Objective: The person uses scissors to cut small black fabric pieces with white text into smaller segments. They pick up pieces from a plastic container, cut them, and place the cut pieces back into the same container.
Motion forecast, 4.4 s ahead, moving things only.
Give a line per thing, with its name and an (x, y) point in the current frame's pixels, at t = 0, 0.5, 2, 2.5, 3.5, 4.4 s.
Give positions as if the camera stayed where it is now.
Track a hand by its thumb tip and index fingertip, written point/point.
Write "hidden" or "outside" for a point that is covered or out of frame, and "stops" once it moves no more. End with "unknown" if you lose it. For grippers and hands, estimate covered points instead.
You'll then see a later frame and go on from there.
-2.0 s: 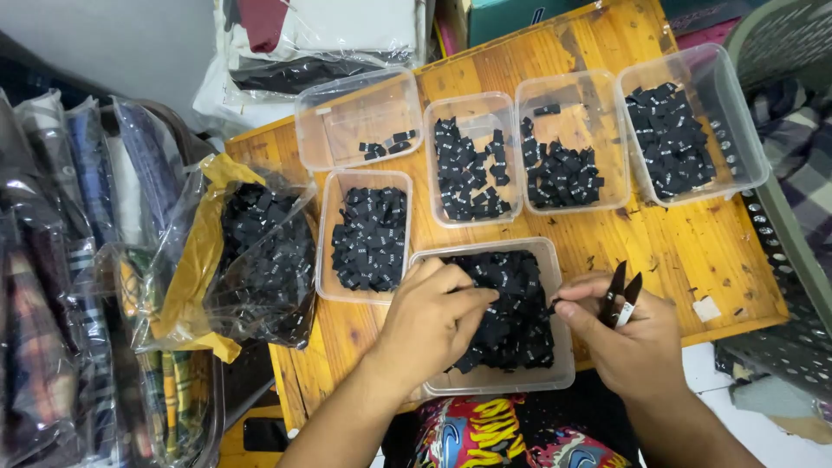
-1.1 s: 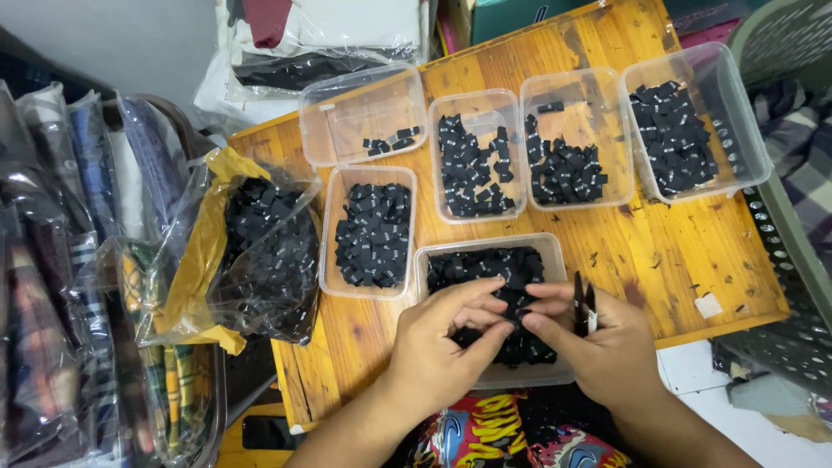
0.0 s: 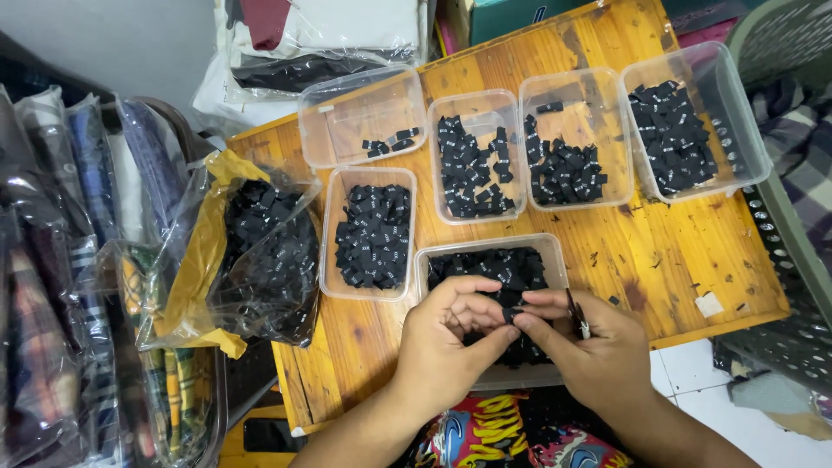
black thread snips: (577, 317) (601, 304) (461, 329) (454, 342) (546, 277) (555, 265)
small black fabric label: (511, 315) (397, 254) hidden hidden hidden hidden
left hand: (515, 329)/(500, 289) (401, 265)/(387, 243) (417, 284)/(441, 286) (401, 288)/(430, 284) (452, 289)/(464, 290) (441, 283)/(458, 278)
right hand: (523, 321)/(530, 299) (565, 303)/(552, 285) (472, 329)/(468, 321) (450, 364)/(467, 342) (492, 306)/(533, 299) (498, 293)/(541, 289)

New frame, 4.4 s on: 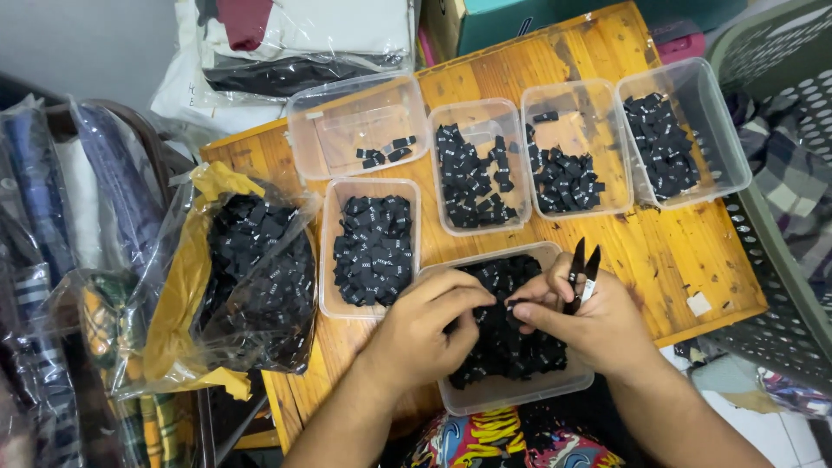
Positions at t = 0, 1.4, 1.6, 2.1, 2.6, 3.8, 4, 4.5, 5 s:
black thread snips: (581, 278) (602, 296) (592, 280) (586, 280) (590, 300) (588, 299) (590, 299) (544, 304) (514, 313)
small black fabric label: (507, 307) (518, 312) (516, 311) (505, 311) (499, 310) (501, 307) (502, 308) (487, 305) (485, 303)
left hand: (471, 303)/(491, 298) (485, 296)/(493, 289) (481, 299)/(492, 309) (478, 305)/(496, 311) (501, 314)/(495, 309) (499, 317)/(495, 290) (501, 318)/(498, 292) (481, 305)/(483, 299) (479, 305)/(481, 294)
right hand: (522, 309)/(568, 303) (531, 317)/(581, 318) (529, 316)/(574, 305) (515, 314)/(565, 308) (513, 313)/(564, 323) (515, 316)/(565, 319) (517, 316)/(566, 321) (559, 310)/(525, 309) (517, 327)/(507, 304)

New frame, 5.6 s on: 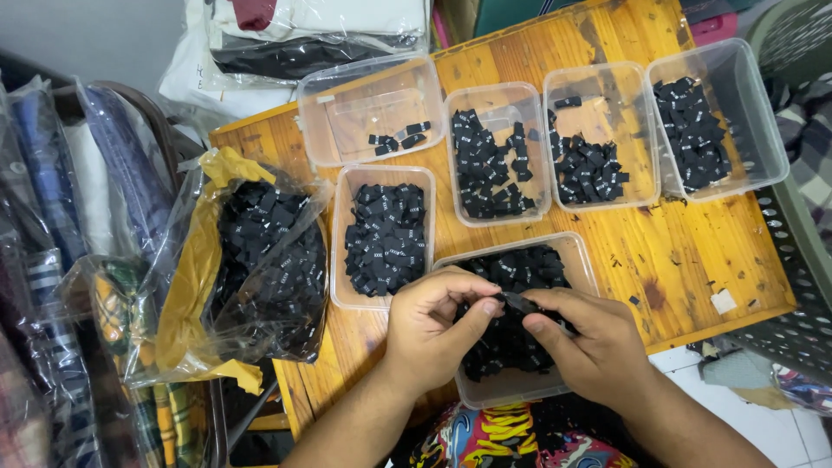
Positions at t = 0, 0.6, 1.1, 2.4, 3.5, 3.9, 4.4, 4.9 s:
black thread snips: (526, 307) (528, 306) (528, 309) (526, 310) (526, 313) (527, 312) (538, 307) (601, 268)
small black fabric label: (499, 298) (500, 297) (500, 300) (502, 303) (504, 307) (505, 306) (506, 303) (383, 245)
left hand: (494, 300)/(496, 289) (493, 300)/(495, 289) (492, 305)/(495, 294) (495, 306)/(498, 298) (497, 306)/(500, 301) (497, 307)/(500, 302) (497, 306)/(500, 299) (387, 243)/(388, 243)
right hand: (530, 320)/(520, 301) (532, 319)/(523, 299) (534, 323)/(520, 301) (528, 324)/(515, 303) (530, 324)/(516, 306) (530, 325)/(515, 305) (538, 316)/(524, 304) (608, 283)/(573, 267)

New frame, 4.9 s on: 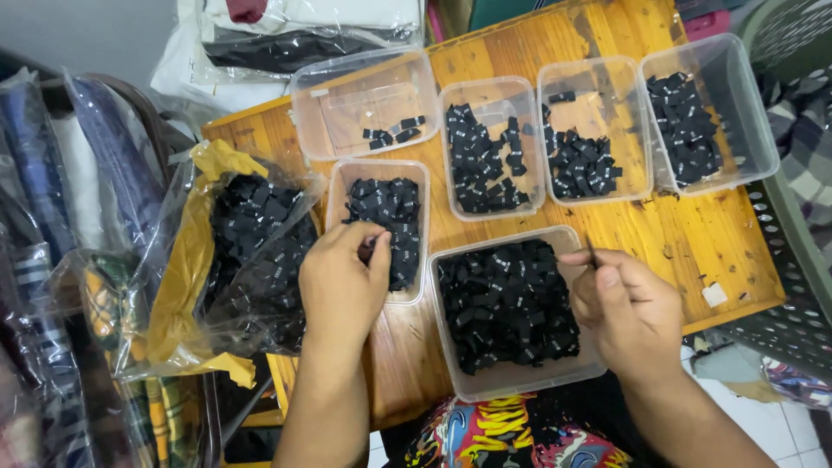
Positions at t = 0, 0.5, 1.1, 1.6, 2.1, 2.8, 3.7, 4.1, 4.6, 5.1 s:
black thread snips: (594, 260) (529, 302) (475, 328) (511, 310) (515, 319) (525, 358) (564, 285) (536, 303) stops
small black fabric label: hidden hidden hidden hidden hidden hidden (497, 300) (473, 287) (467, 284) (485, 297)
left hand: (381, 236)/(382, 236) (410, 238)/(420, 235) (377, 240)/(384, 224) (335, 242)/(341, 230) (340, 240)/(345, 228) (401, 254)/(413, 256) (496, 324)/(490, 273) (476, 295)/(470, 290) (464, 293)/(456, 283) (473, 298)/(479, 288)
right hand: (600, 275)/(567, 260) (507, 309)/(519, 294) (488, 340)/(464, 305) (496, 320)/(503, 310) (487, 338)/(527, 325) (566, 355)/(538, 358) (505, 316)/(549, 304) (493, 315)/(513, 311) (505, 308)/(498, 291) (505, 303)/(498, 288)

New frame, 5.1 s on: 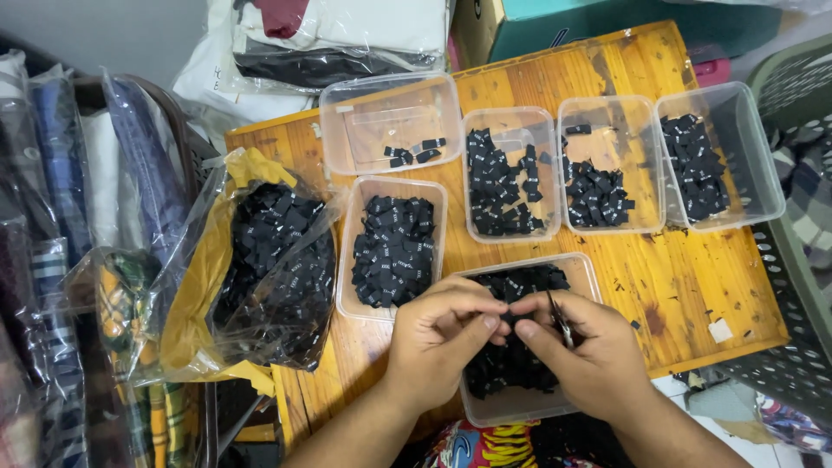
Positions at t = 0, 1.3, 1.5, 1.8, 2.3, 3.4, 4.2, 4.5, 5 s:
black thread snips: (560, 322) (509, 327) (508, 327) (509, 327) (510, 327) (515, 329) (517, 329) (519, 321) (515, 328)
small black fabric label: (507, 317) (489, 314) (489, 313) (489, 313) (489, 314) (495, 315) stops
left hand: (497, 318)/(505, 308) (483, 314)/(478, 304) stops
right hand: (524, 325)/(516, 310) (506, 337)/(498, 323) (505, 336)/(497, 322) (506, 336)/(497, 322) (506, 338)/(498, 324) (509, 339)/(501, 330) (512, 337)/(505, 332) (521, 329)/(510, 328) (514, 336)/(506, 335)

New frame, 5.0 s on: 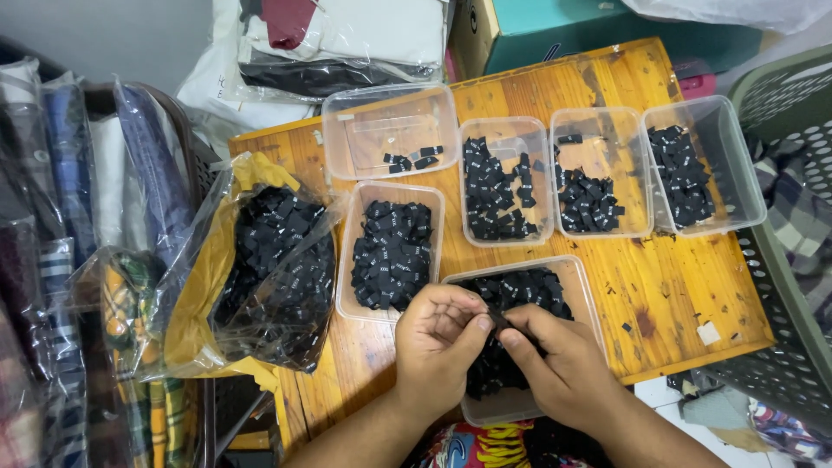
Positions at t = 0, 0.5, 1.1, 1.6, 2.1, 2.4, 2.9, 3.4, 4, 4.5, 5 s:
black thread snips: (510, 326) (513, 322) (550, 324) (550, 323) (543, 326) (542, 311) (523, 327) (518, 325) stops
left hand: (486, 316)/(477, 306) (488, 318)/(479, 305) (507, 328)/(495, 302) (511, 330)/(499, 307) (496, 323)/(491, 316) (498, 325)/(489, 320) (494, 317)/(498, 307) (492, 314)/(478, 286) (489, 317)/(473, 291) stops
right hand: (508, 334)/(501, 334) (511, 331)/(503, 326) (516, 321)/(513, 319) (518, 323)/(518, 328) (514, 326)/(507, 316) (549, 322)/(530, 292) (521, 342)/(505, 318) (524, 339)/(506, 323) (517, 342)/(502, 329) stops

